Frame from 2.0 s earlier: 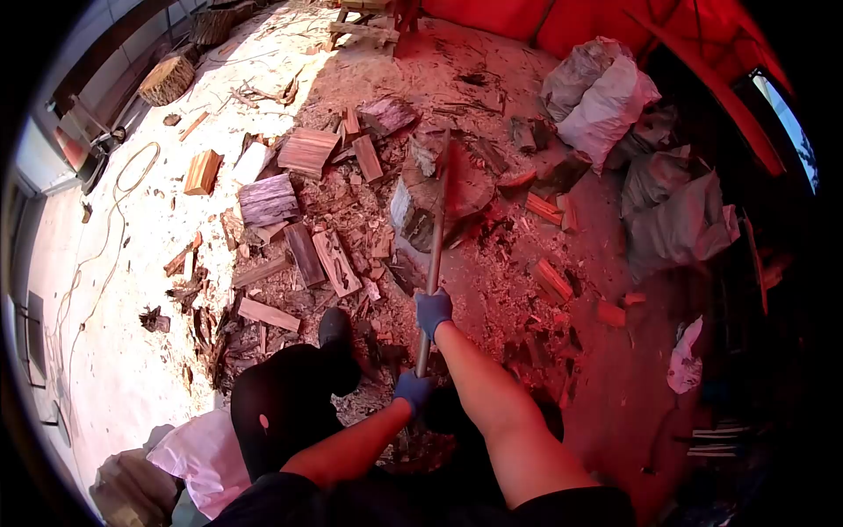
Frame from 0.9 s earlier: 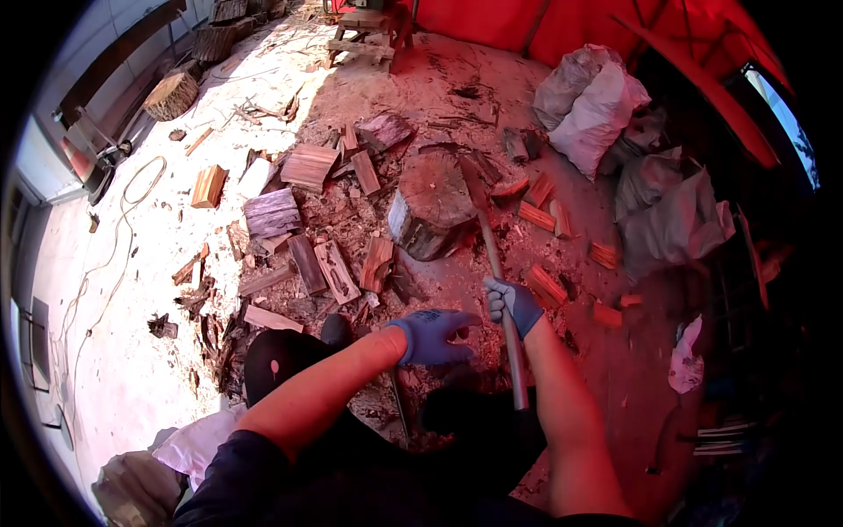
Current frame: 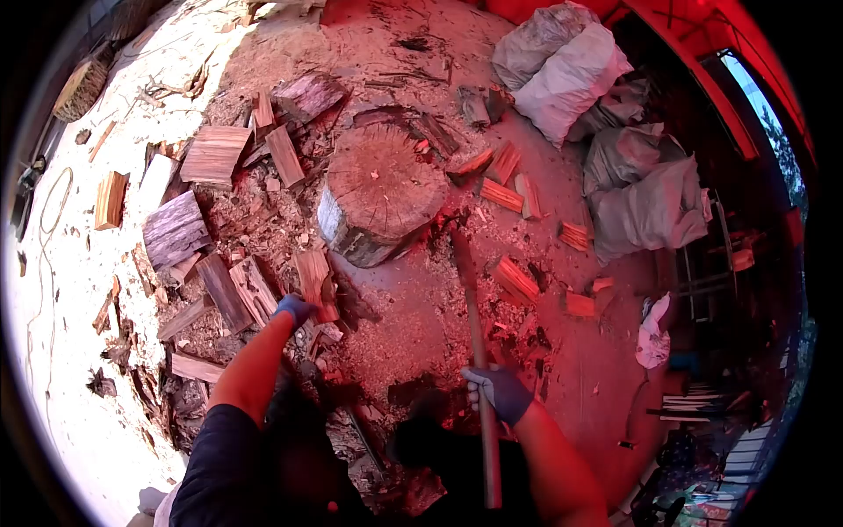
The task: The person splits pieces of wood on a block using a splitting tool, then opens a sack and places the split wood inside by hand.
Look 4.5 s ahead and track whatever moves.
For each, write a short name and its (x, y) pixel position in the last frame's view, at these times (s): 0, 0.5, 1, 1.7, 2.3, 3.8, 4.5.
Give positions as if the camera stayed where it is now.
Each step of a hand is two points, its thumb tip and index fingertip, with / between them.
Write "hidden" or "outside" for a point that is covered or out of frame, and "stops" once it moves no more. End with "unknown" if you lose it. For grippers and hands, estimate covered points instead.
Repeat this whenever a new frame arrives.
long-handled splitting blade: (476, 336) (466, 335) (460, 329) (466, 298) (473, 304) (483, 333) (752, 375)
reddish split wood with bark: (315, 281) (317, 287) (363, 214) (483, 207) stops
wide log chunk with pale bark: (175, 231) (175, 231) (175, 231) (175, 231) (206, 160) (418, 151) (418, 151)
left hand: (315, 310)/(302, 302) (333, 315)/(306, 301) (333, 273)/(324, 242) (163, 246)/(152, 263) (200, 173)/(192, 171) (491, 384)/(479, 378) outside/(560, 506)
right hand: (466, 368)/(472, 379) (449, 367)/(455, 377) (451, 366)/(457, 376) (494, 327)/(473, 337) (483, 329)/(474, 343) (473, 327)/(465, 343) (649, 490)/(649, 476)

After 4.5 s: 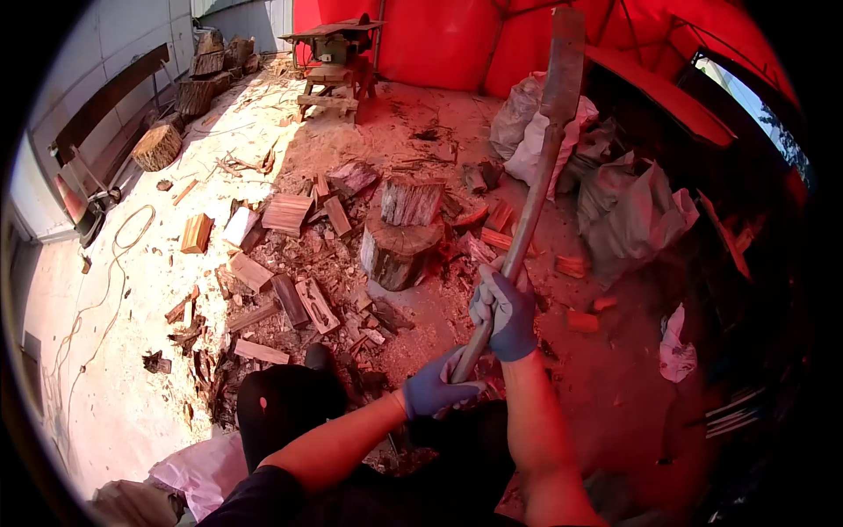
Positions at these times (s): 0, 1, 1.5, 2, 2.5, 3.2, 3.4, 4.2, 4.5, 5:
long-handled splitting blade: (537, 195) (412, 269) (412, 277) (414, 277) (429, 255) (422, 259) (426, 257) (436, 248) stops
narrow split wood with pale bark: hidden (283, 269) (283, 269) (283, 269) (283, 269) (283, 269) (288, 267) (403, 191) stops
left hand: (487, 382)/(487, 356) (431, 377)/(425, 379) (411, 360)/(392, 352) (432, 398)/(424, 398) (376, 301)/(383, 272) (271, 263)/(250, 271) (272, 262)/(266, 274) (396, 186)/(403, 169) (400, 188)/(403, 168) (405, 191)/(400, 164)
right hand: (492, 266)/(497, 267) (403, 313)/(411, 316) (405, 321)/(413, 322) (406, 321)/(419, 324) (429, 269)/(427, 275) (421, 315)/(423, 324) (425, 308)/(426, 317) (433, 289)/(437, 297) stops

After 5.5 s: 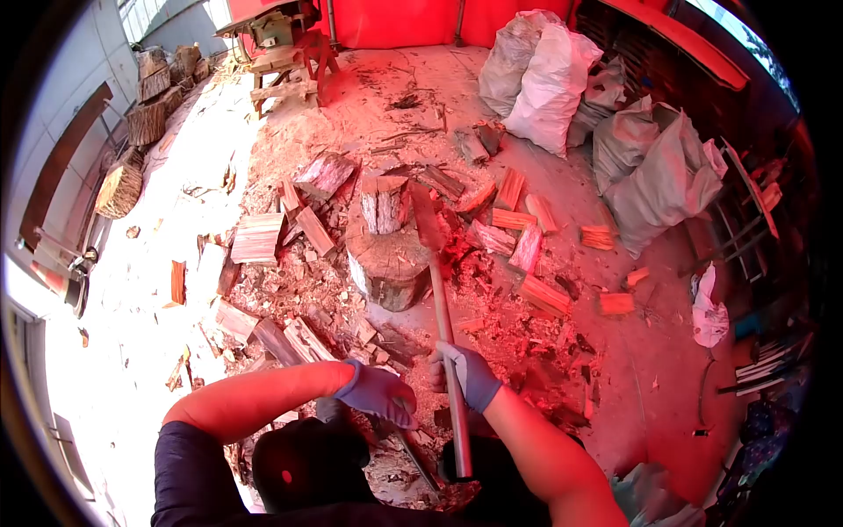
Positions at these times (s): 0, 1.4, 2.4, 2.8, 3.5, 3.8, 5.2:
long-handled splitting blade: (443, 316) (395, 311) (450, 340) (441, 324) (447, 345) (434, 316) (425, 313)
dark brown split wood: (277, 343) (277, 343) (277, 343) (275, 343) (352, 272) (534, 261) hidden
light split wood slat: (267, 412) (267, 412) (267, 412) (267, 412) (267, 412) (267, 412) (260, 387)
left hand: (419, 414)/(414, 405) (435, 438)/(433, 438) (267, 370)/(255, 366) (301, 359)/(288, 365) (331, 345)/(330, 308) (321, 341)/(303, 348) (260, 391)/(254, 367)
right hand: (440, 340)/(435, 358) (388, 363)/(400, 370) (458, 382)/(465, 382) (451, 397)/(460, 396) (447, 397)/(454, 400) (447, 397)/(453, 401) (437, 397)/(442, 402)

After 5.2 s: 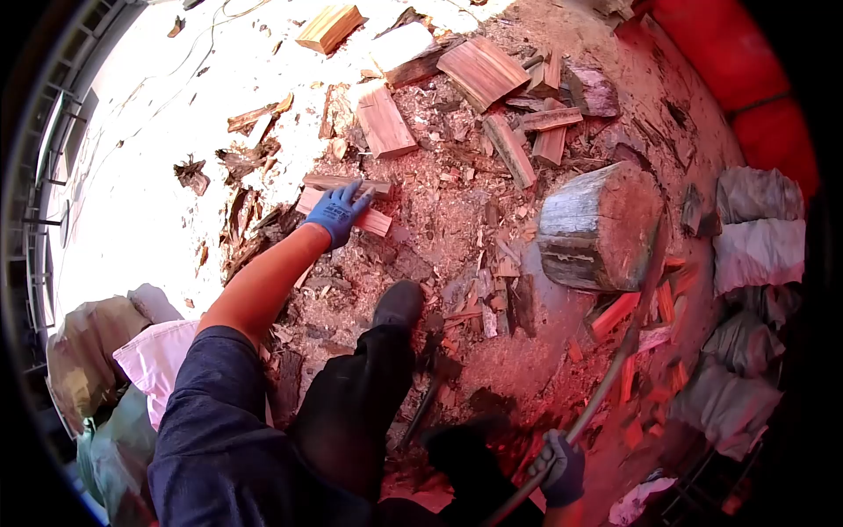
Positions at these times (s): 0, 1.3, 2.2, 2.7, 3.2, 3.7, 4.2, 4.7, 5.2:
long-handled splitting blade: (624, 356) (620, 357) (657, 354) (654, 378) (652, 376) (649, 378) (649, 383) (627, 403) hidden
light split wood slat: (345, 212) hidden (620, 372) stops
tan split wood wedge: (382, 120) (382, 120) (540, 100) (683, 234) (680, 218) (670, 210) (665, 203) stops
left hand: (350, 226)/(369, 193) (518, 189)/(504, 155) (517, 105)/(503, 76) (707, 250)/(732, 243) (695, 226)/(722, 204) (691, 214)/(716, 197) (719, 233)/(748, 205) (549, 503)/(537, 487) (584, 515)/(583, 497)
right hand: (556, 433)/(551, 438) (552, 433)/(545, 440) (607, 431)/(599, 435) (608, 434)/(601, 438) (606, 433)/(597, 436) (601, 432)/(597, 435) (612, 428)/(597, 434) (591, 391)/(573, 398) (719, 486)/(717, 478)

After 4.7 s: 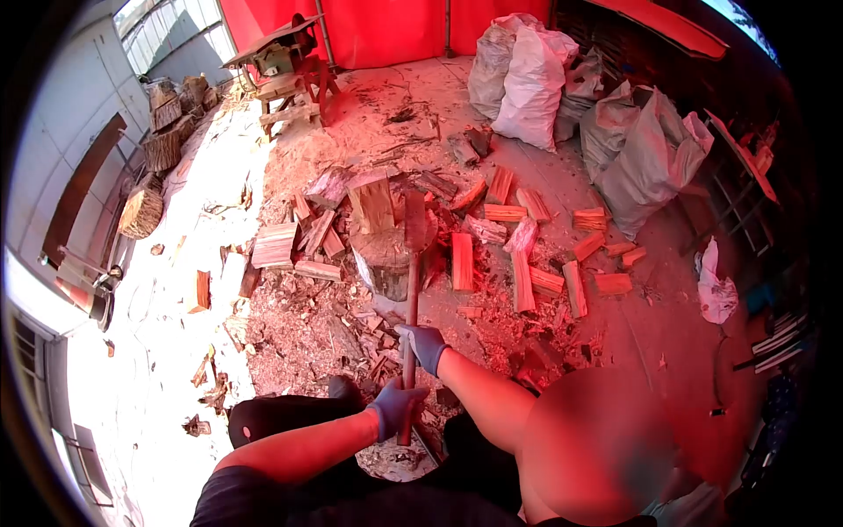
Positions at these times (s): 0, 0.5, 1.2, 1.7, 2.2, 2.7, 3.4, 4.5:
long-handled splitting blade: (412, 303) (398, 164) (392, 286) (399, 300) (433, 321) (476, 410) (541, 405) (522, 282)
left hand: (434, 391)/(425, 391) (437, 372)/(429, 366) (441, 400)/(441, 406) (430, 411)/(416, 380) (267, 488)/(255, 475) outside/(327, 523) outside/(313, 525) (286, 283)/(276, 281)
right hand: (398, 322)/(399, 334) (374, 268)/(381, 267) (391, 326)/(401, 326) (400, 340)/(405, 348) (434, 337)/(436, 341) (532, 405)/(514, 408) (599, 368)/(550, 366) (597, 168)/(593, 150)

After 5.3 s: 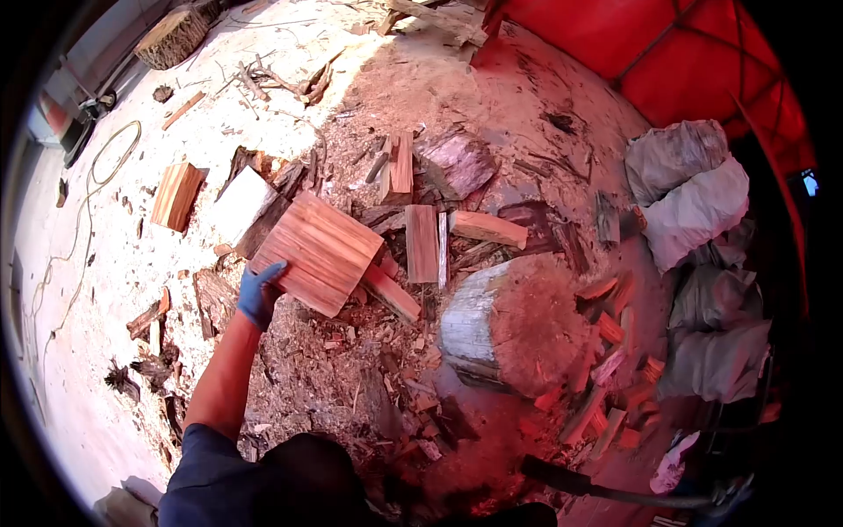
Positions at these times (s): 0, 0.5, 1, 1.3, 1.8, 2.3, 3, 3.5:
long-handled splitting blade: (619, 494) (611, 504) (592, 518) (592, 514) (593, 513) (586, 523) stops
broad striped wood slab: (316, 253) (386, 428) stops
small orange split wood block: (400, 165) (400, 165) (364, 175) (355, 292) (421, 438) stops
left hand: (283, 263)/(280, 253) (412, 199)/(395, 168) (350, 189)/(340, 183) (310, 324)/(309, 297) (457, 202)/(458, 176) (451, 189)/(452, 169) (459, 206)/(449, 171) (446, 209)/(442, 166)

